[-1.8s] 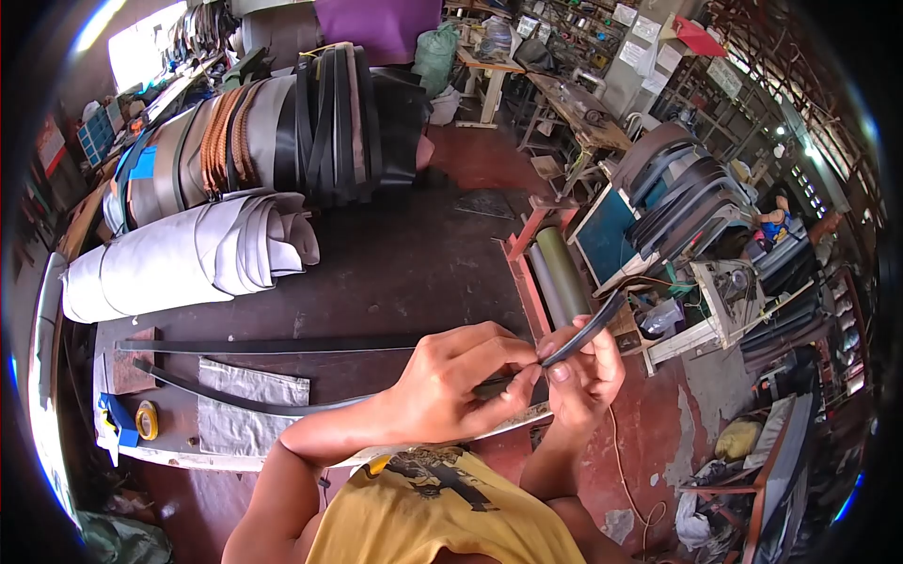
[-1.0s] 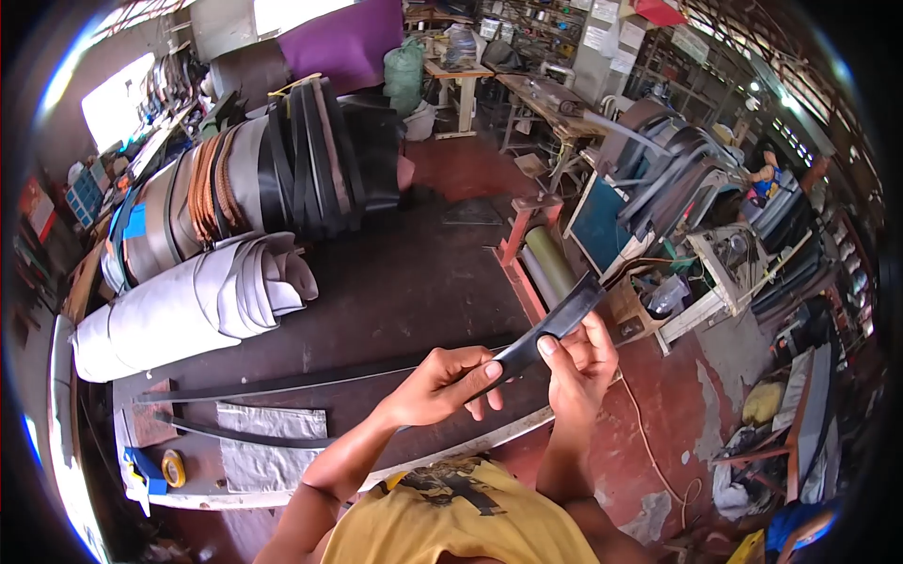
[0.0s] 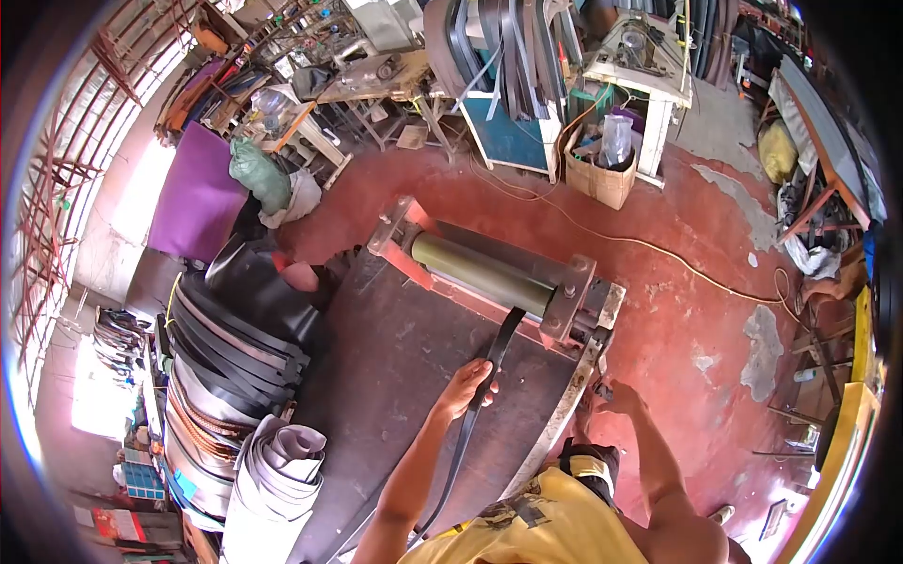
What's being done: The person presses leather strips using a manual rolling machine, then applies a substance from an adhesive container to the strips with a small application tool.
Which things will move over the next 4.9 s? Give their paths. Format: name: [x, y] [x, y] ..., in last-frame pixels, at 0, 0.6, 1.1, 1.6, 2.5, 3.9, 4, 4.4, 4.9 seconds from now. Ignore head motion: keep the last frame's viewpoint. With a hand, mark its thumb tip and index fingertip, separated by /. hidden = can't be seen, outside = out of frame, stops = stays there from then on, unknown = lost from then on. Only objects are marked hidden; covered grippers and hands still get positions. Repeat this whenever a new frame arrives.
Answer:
long black leather strip: [463, 437] [460, 447] [474, 421] [478, 416] [473, 421] [475, 413] [476, 413] [479, 411] [471, 423]
metal crank handle of the rolling machine: [600, 378] [595, 397] [644, 301] [599, 384] [632, 329] [598, 392] [602, 387] [617, 358] [619, 344]
left hand: [489, 363]/[497, 372] [495, 358]/[504, 364] [507, 342]/[507, 353] [509, 344]/[510, 354] [486, 386]/[487, 397] [507, 341]/[509, 352] [509, 337]/[512, 348] [514, 327]/[517, 337] [488, 377]/[488, 387]
right hand: [598, 409]/[612, 386] [572, 457]/[592, 448] [684, 267]/[690, 260] [579, 424]/[596, 423] [650, 302]/[660, 300] [582, 451]/[599, 453] [591, 450]/[610, 451] [638, 393]/[651, 396] [641, 322]/[649, 320]

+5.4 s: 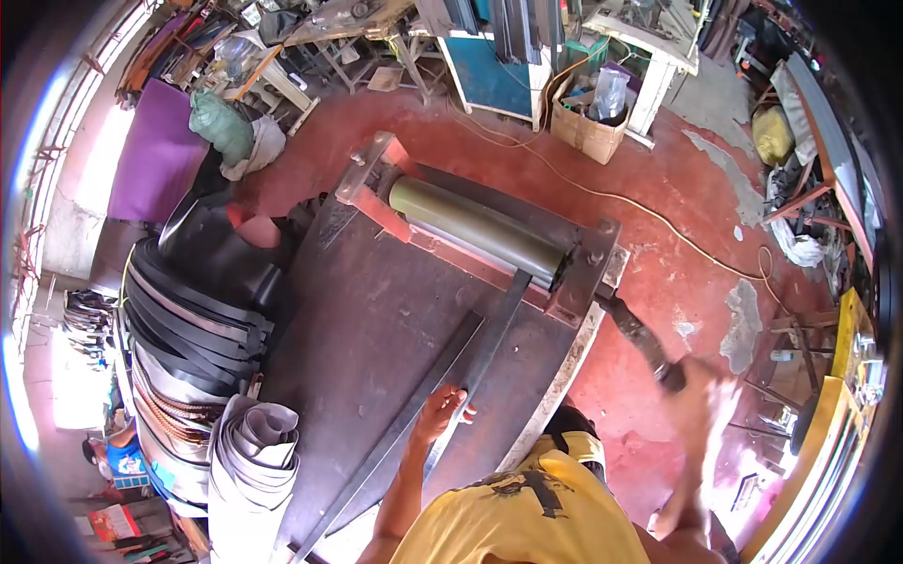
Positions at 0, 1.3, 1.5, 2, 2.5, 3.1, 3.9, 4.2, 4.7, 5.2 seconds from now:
long black leather strip: [446, 434] [478, 379] [480, 372] [471, 400] [461, 412] [446, 440] [471, 401] [465, 418] [458, 426] [457, 429]
metal crank handle of the rolling machine: [636, 333] [681, 358] [703, 226] [726, 333] [628, 310] [667, 357] [672, 242] [612, 341] [641, 438] [636, 295]
left hand: [463, 394]/[466, 400] [516, 289]/[517, 303] [517, 284]/[518, 299] [506, 306]/[507, 320] [478, 358]/[480, 370] [455, 410]/[459, 418] [499, 337]/[503, 345] [494, 350]/[497, 357] [491, 357]/[495, 363] [472, 387]/[475, 394]
right hand: [674, 373]/[684, 375] [688, 341]/[701, 341] [705, 237]/[712, 234] [686, 338]/[703, 333] [613, 320]/[623, 325] [700, 310]/[712, 312] [665, 246]/[675, 241] [577, 390]/[594, 389] [615, 427]/[633, 427] [616, 309]/[631, 308]

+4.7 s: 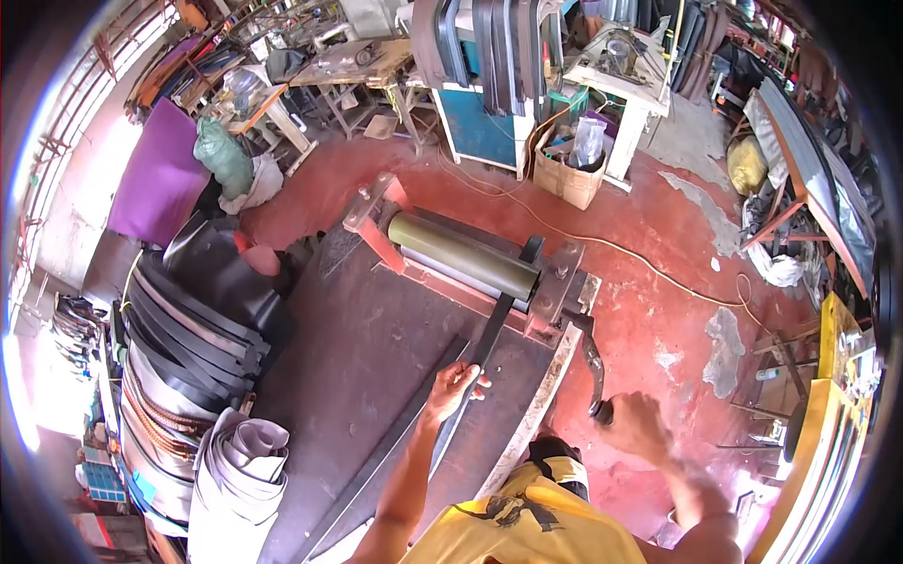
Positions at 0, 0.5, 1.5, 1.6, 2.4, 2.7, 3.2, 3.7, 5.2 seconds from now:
long black leather strip: [446, 434] [445, 438] [448, 432] [441, 442] [337, 556] outside outside outside outside
metal crank handle of the rolling machine: [594, 364] [600, 303] [574, 387] [575, 379] [461, 563] [461, 563] [461, 563] hidden hidden
left hand: [476, 370]/[479, 376] [459, 399]/[461, 407] [478, 372]/[479, 380] [475, 371]/[477, 380] [290, 504]/[323, 511] [287, 539]/[323, 545] outside outside outside
right hand: [592, 421]/[609, 423] [592, 334]/[606, 332] [558, 430]/[572, 426] [555, 427]/[570, 424] [562, 397]/[556, 381] [328, 547]/[271, 462] outside/[191, 549] outside/[246, 554] outside

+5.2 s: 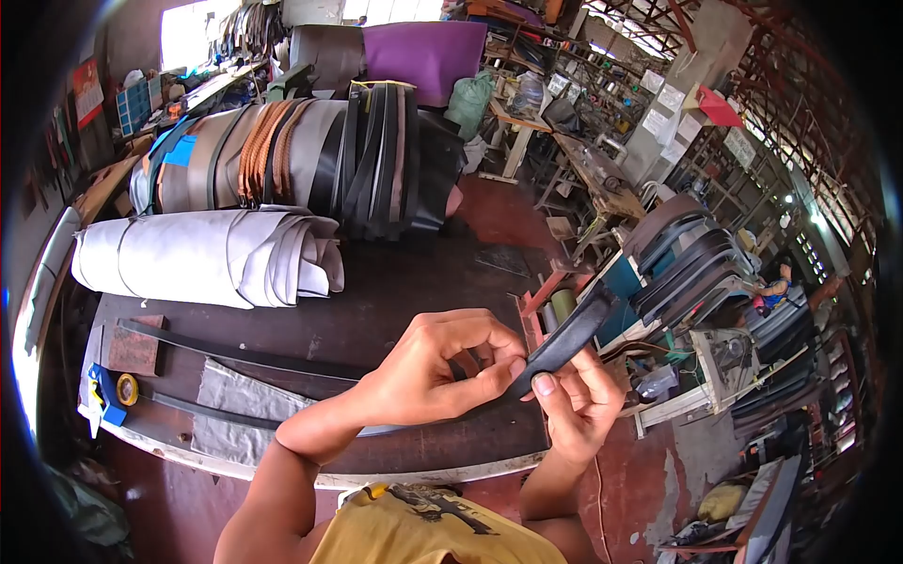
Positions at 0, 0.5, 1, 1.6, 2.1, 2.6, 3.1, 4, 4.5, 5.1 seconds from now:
long black leather strip: [487, 400] [445, 409] [476, 364] [368, 420] [373, 418] [376, 422] [374, 440] [454, 472] [416, 420] [387, 397]
left hand: [510, 367]/[515, 359] [495, 356]/[502, 357] [484, 326]/[491, 345] [467, 299]/[470, 333] [467, 294]/[473, 330] [468, 301]/[481, 330] [499, 379]/[506, 366] [425, 476]/[427, 464] [219, 352]/[208, 357] [340, 365]/[341, 348]
right hand: [537, 377]/[551, 331] [532, 368]/[541, 333] [515, 360]/[524, 328] [490, 342]/[528, 284] [489, 338]/[526, 281] [494, 343]/[533, 285] [528, 383]/[567, 334] [680, 478]/[687, 474] [661, 442]/[664, 444] [509, 385]/[508, 392]

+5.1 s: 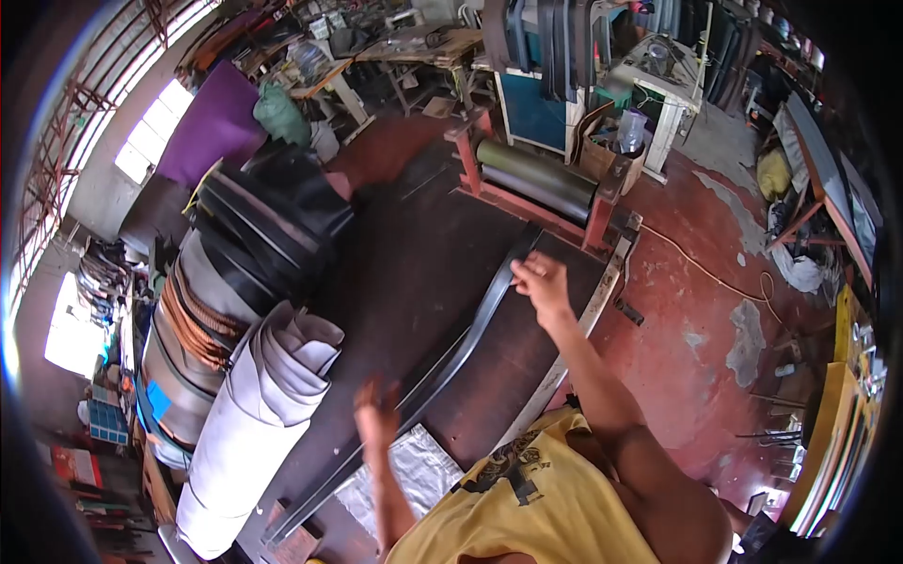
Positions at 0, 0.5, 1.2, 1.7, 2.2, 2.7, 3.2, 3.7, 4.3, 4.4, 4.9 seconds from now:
long black leather strip: [444, 372] [476, 300] [525, 272] [522, 264] [517, 270] [517, 278] [513, 283] [516, 285] [559, 207] [548, 231] [618, 176]
metal crank handle of the rolling machine: [624, 299] [624, 299] [641, 262] [621, 279] [657, 219] [660, 221] [626, 290] [629, 268] [660, 205] [650, 229] [657, 234]
left hand: [391, 389]/[378, 377] [540, 238]/[529, 234] [562, 206]/[556, 214] [525, 273]/[516, 281] [512, 291]/[501, 302] [502, 310]/[491, 321] [485, 341]/[476, 350] [462, 377]/[452, 384] [521, 259]/[513, 262] [539, 218]/[532, 221] [593, 175]/[575, 167]
right hand: [515, 260]/[521, 265] [609, 295]/[617, 290] [652, 285]/[665, 292] [638, 267]/[645, 268] [679, 207]/[683, 206] [690, 221]/[691, 221] [629, 327]/[638, 332] [641, 259]/[647, 260] [686, 188]/[691, 188] [665, 212]/[671, 213] [683, 249]/[689, 254]

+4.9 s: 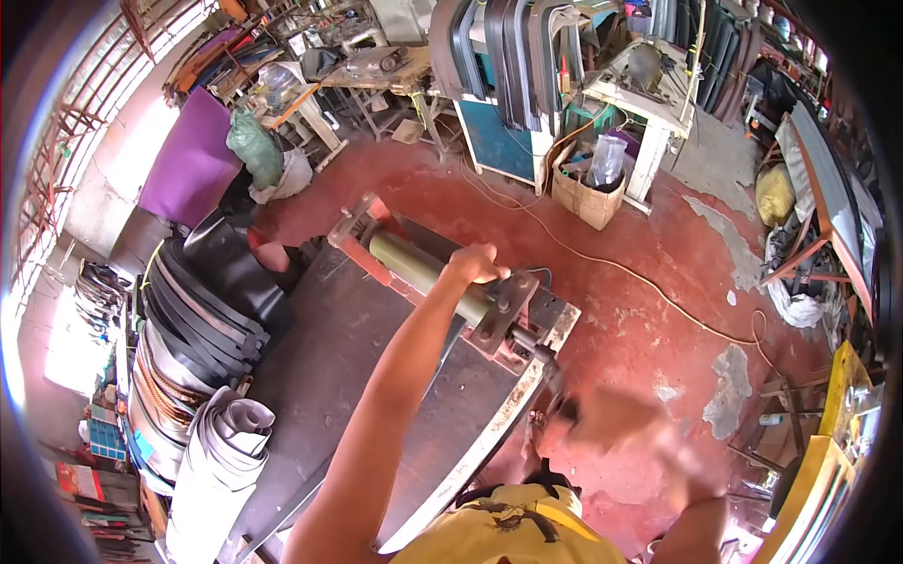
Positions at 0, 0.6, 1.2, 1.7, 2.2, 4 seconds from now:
long black leather strip: [542, 271] [557, 251] [646, 141] hidden [849, 328] hidden
metal crank handle of the rolling machine: [555, 384] [536, 421] [531, 430] hidden hidden hidden
left hand: [504, 274]/[487, 260] [521, 254]/[506, 248] [629, 135]/[615, 113] unknown
right hand: [564, 432]/[581, 428] [510, 473]/[521, 468] [562, 382]/[573, 360] [778, 359]/[751, 344] [842, 384]/[841, 383] unknown

